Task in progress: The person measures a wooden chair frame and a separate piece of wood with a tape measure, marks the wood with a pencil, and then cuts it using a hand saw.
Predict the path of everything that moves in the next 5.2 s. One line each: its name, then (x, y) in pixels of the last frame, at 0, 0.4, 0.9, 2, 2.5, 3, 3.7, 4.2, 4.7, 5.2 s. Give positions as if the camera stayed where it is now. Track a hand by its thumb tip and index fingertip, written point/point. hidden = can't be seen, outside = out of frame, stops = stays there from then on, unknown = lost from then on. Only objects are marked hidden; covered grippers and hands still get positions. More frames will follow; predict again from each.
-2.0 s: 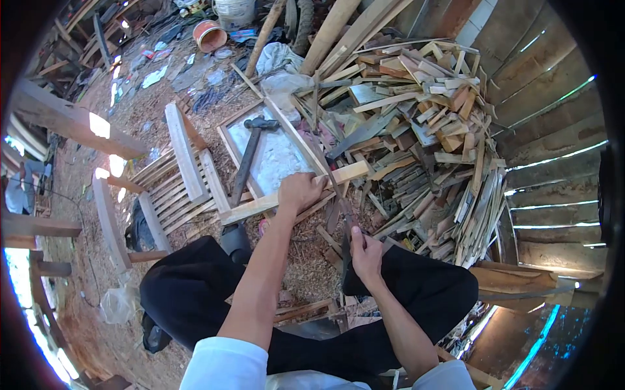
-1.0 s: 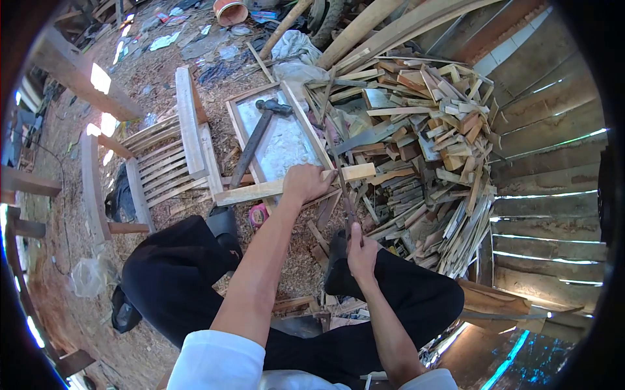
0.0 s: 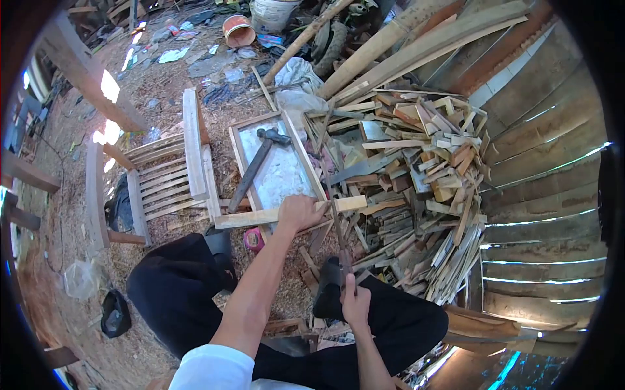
right hand: (349, 272)/(345, 295) (345, 255)/(341, 278) (347, 246)/(346, 271) (347, 272)/(342, 292) (346, 275)/(343, 297) (346, 275)/(342, 296) (342, 266)/(340, 285) (344, 276)/(340, 297) (345, 270)/(342, 292) (347, 277)/(345, 297)

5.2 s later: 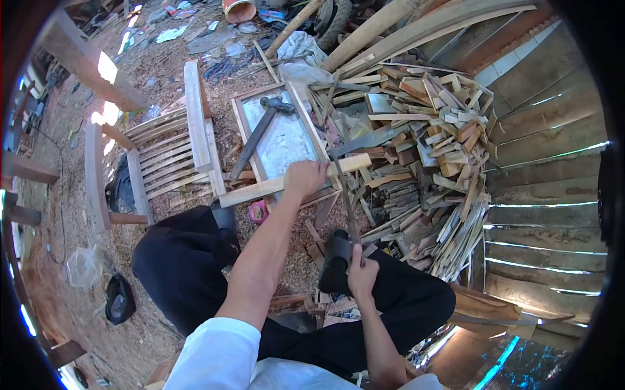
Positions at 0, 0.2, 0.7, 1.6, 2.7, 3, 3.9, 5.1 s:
hand saw with wooden handle: (348, 207) (354, 201) (377, 192) (352, 209) (340, 180) (346, 218) (347, 207) (356, 193)
left hand: (329, 166)/(320, 173) (328, 163)/(316, 173) (332, 170)/(316, 181) (337, 180)/(317, 177) (329, 168)/(315, 178) (328, 169)/(315, 182) (329, 169)/(317, 175) (325, 159)/(313, 170)
right hand: (356, 248)/(353, 270) (376, 242)/(373, 267) (378, 240)/(369, 256) (353, 245)/(351, 261) (345, 213)/(344, 234) (347, 261)/(345, 279) (352, 245)/(351, 263) (364, 220)/(367, 244)

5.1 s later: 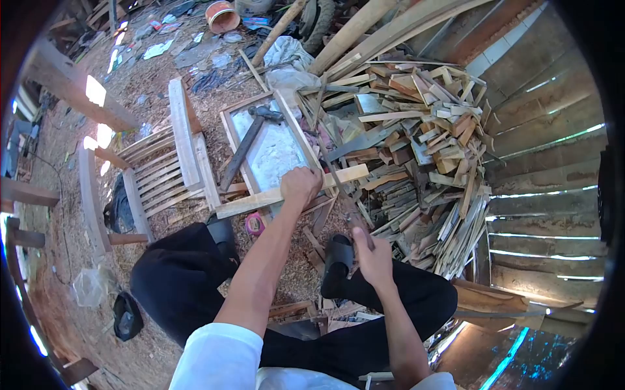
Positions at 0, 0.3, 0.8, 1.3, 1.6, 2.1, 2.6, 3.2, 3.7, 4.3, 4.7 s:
hand saw with wooden handle: (347, 202) (346, 189) (348, 164) (357, 147) (364, 144) (367, 149) (359, 144) (360, 141) (372, 157) (352, 143) (368, 148)
pale wooden plank: (292, 191) (292, 189) (303, 181) (321, 171) (322, 170) stops
left hand: (315, 167)/(304, 180) (314, 162)/(304, 165) (320, 147)/(308, 137) (321, 142)/(308, 135) (321, 147)/(310, 134) (318, 145)/(310, 134) (315, 143)/(293, 138) stops
right hand: (357, 229)/(362, 253) (364, 222)/(365, 248) (363, 194)/(370, 219) (375, 166)/(384, 187) (386, 156)/(398, 180) (388, 165)/(397, 187) (381, 160)/(392, 179) (384, 152)/(385, 167) (399, 167)/(407, 192) (372, 154)/(384, 176) (391, 161)/(384, 166)

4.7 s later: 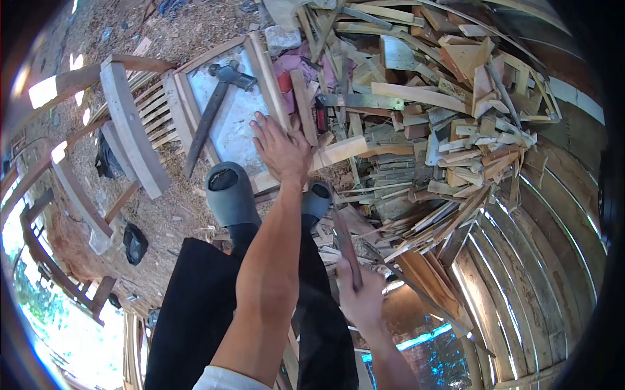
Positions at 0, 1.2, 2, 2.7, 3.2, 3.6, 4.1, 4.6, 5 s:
hand saw with wooden handle: (335, 210) (336, 198) (327, 166) (323, 164) (323, 165) (327, 169) (318, 149) (319, 170) (317, 161)
right hand: (341, 261)/(341, 243) (342, 256)/(340, 264) (330, 208)/(332, 208) (327, 197)/(333, 223) (329, 206)/(328, 224) (333, 211)/(335, 207) (324, 179)/(324, 193) (332, 210)/(335, 234) (327, 194)/(331, 215)

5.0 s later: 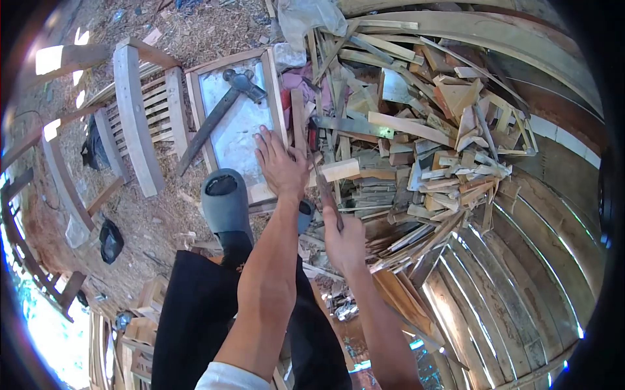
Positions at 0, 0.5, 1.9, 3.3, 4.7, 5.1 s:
hand saw with wooden handle: (320, 178) (326, 194) (330, 216) (324, 186) (343, 220) (358, 202)
left hand: (289, 150)/(271, 132) (291, 149)/(271, 131) (290, 150)/(273, 132) (289, 135)/(280, 135) (303, 173)/(300, 152) (306, 179)/(304, 163)
right hand: (329, 209)/(328, 229) (331, 227)/(327, 237) (337, 257)/(333, 251) (334, 226)/(337, 241) (363, 244)/(353, 253) (369, 240)/(362, 250)

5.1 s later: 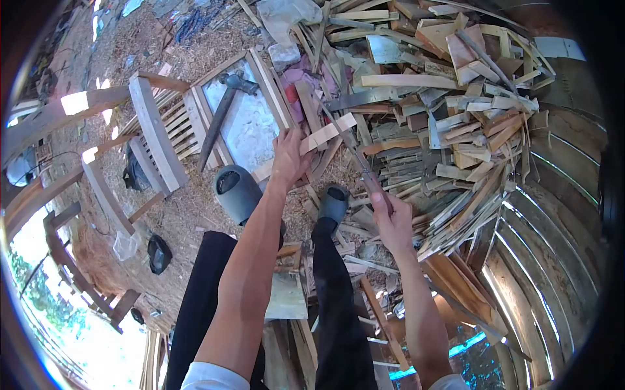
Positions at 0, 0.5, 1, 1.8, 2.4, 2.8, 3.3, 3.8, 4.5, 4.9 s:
hand saw with wooden handle: (355, 156) (336, 158) (337, 161) (349, 152) (343, 150) (336, 127) (323, 103) (325, 112) (335, 127) (334, 107)
pale wooden plank: (295, 152) (293, 151) (294, 153) (300, 134) (301, 125) (301, 121) (303, 118) (300, 118) (303, 115) (299, 112)
left hand: (311, 153)/(305, 136) (308, 154)/(304, 135) (311, 154)/(309, 137) (315, 140)/(312, 119) (292, 88)/(264, 88) (294, 91)/(268, 85) (294, 89)/(267, 84) (297, 87)/(270, 81) (296, 82)/(271, 79) (293, 84)/(271, 85)
right hand: (375, 195)/(375, 211) (341, 192)/(351, 207) (341, 197)/(350, 204) (362, 200)/(359, 216) (352, 198)/(364, 209) (350, 170)/(357, 188) (332, 139)/(340, 153) (337, 152)/(342, 176) (352, 181)/(354, 201) (347, 148)/(352, 170)

